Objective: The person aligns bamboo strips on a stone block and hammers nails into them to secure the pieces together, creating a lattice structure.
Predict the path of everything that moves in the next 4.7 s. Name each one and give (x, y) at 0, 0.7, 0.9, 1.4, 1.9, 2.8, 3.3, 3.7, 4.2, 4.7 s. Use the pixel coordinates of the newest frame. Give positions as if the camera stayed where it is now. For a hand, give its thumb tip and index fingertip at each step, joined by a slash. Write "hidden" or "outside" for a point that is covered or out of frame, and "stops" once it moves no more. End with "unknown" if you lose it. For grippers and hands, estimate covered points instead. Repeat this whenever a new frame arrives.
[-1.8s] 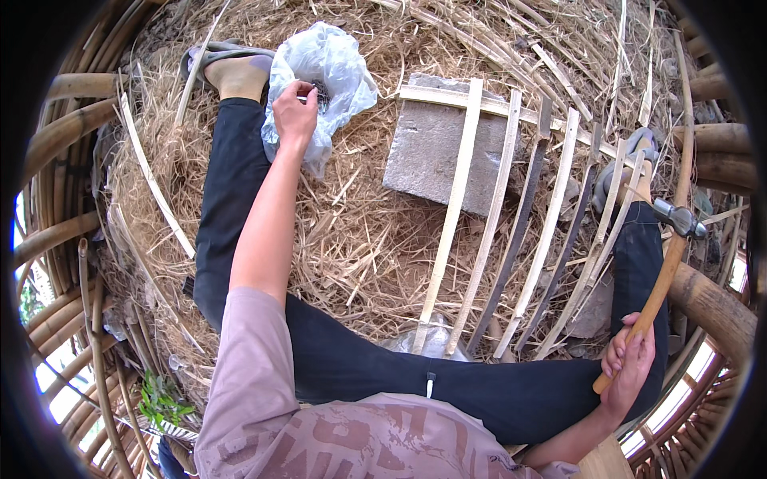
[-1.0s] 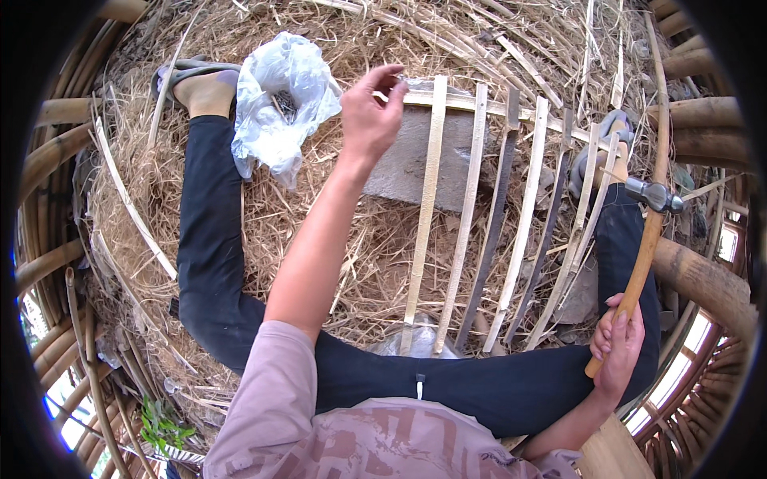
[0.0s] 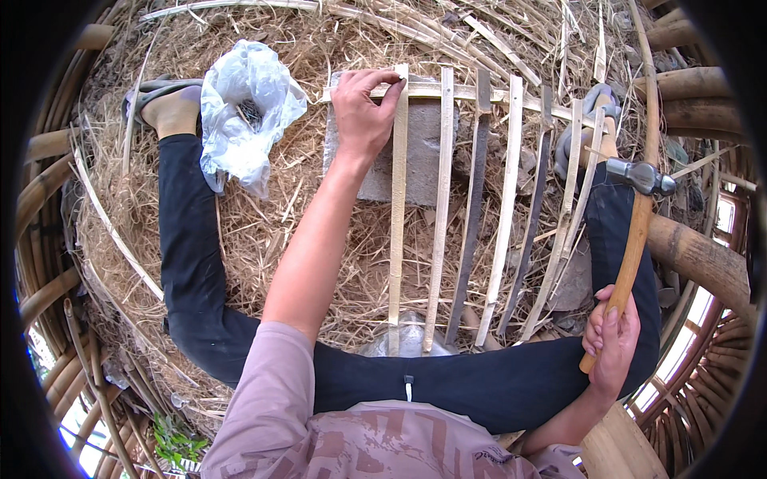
ball-peen hammer with wooden handle: (634, 247) (631, 245) (630, 245) (628, 243) (626, 241) (619, 240) (611, 227) (604, 214) (554, 162) (471, 136)

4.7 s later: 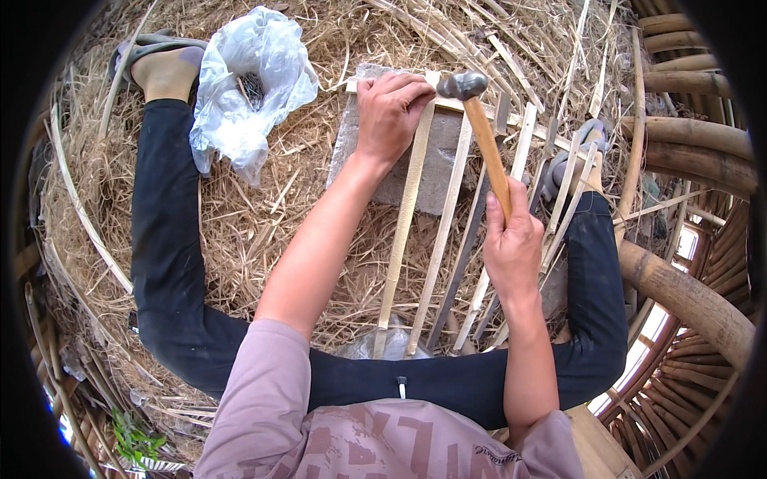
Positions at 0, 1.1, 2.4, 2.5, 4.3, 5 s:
ball-peen hammer with wooden handle: (491, 156) (494, 149) (495, 151) (487, 153) (500, 143) (504, 144)
right hand: (494, 197)/(500, 185) (492, 181)/(501, 167) (492, 181)/(501, 163) (490, 181)/(499, 162) (497, 178)/(507, 159) (499, 177)/(508, 159)

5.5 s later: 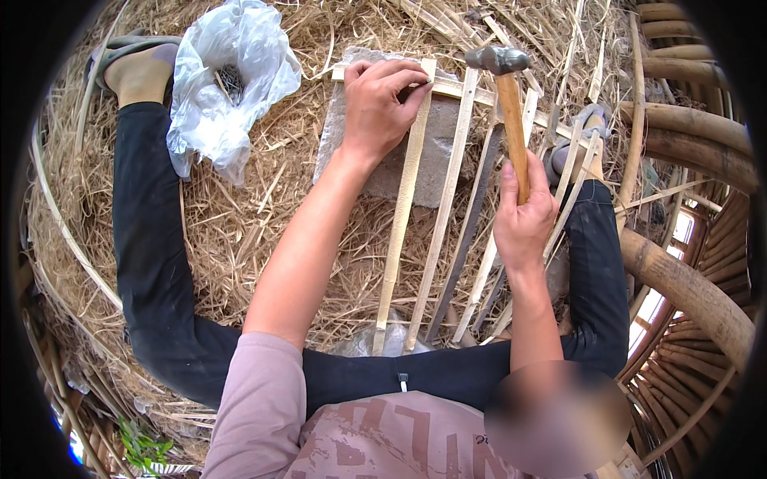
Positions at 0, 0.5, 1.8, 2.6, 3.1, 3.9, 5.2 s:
ball-peen hammer with wooden handle: (514, 129) (493, 160) (456, 189) (514, 136) (531, 153) hidden (495, 122)
left hand: (428, 86)/(424, 83) (427, 86)/(428, 84) (426, 84)/(426, 80) (432, 92)/(420, 66) (433, 145)/(406, 126) (426, 139)/(411, 122) (429, 140)/(420, 113)
right hand: (508, 165)/(516, 150) (492, 196)/(495, 187) (472, 223)/(478, 200) (522, 184)/(527, 166) (535, 196)/(540, 178) unknown

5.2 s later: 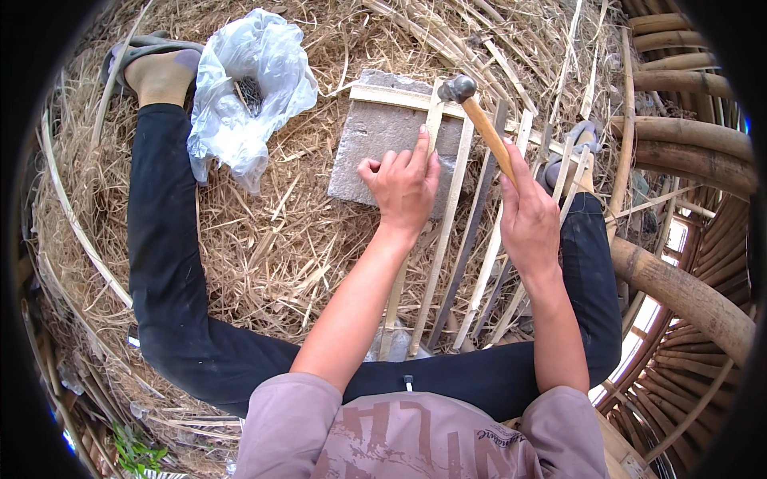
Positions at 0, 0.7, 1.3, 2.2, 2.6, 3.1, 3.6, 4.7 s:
ball-peen hammer with wooden handle: (493, 140) (482, 141) (492, 138) (481, 143) (502, 144) (491, 146) (482, 145) (514, 150)

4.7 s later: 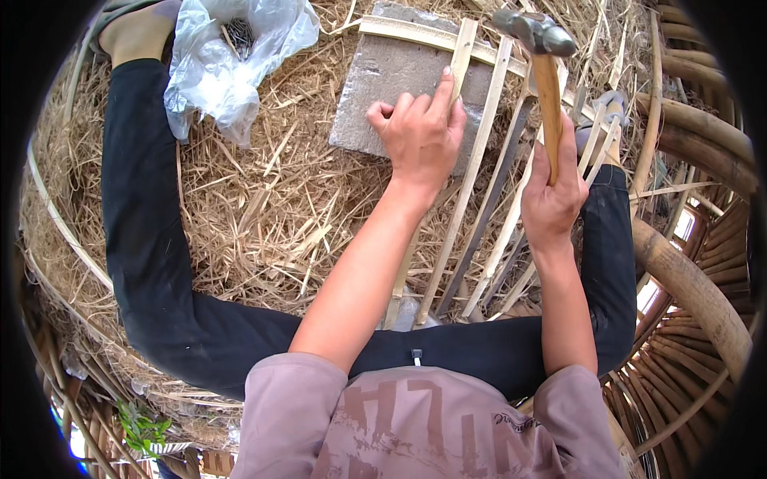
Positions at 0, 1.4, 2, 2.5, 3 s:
ball-peen hammer with wooden handle: (550, 108) (518, 102) (708, 267) (693, 290) (698, 316)
left hand: (454, 106)/(446, 77) (457, 102)/(447, 74) (450, 101)/(413, 62) (435, 99)/(404, 63) (400, 249)/(369, 216)
right hand: (525, 138)/(537, 96) (528, 138)/(535, 94) (692, 281)/(704, 264) (677, 303)/(684, 284) (684, 327)/(689, 304)

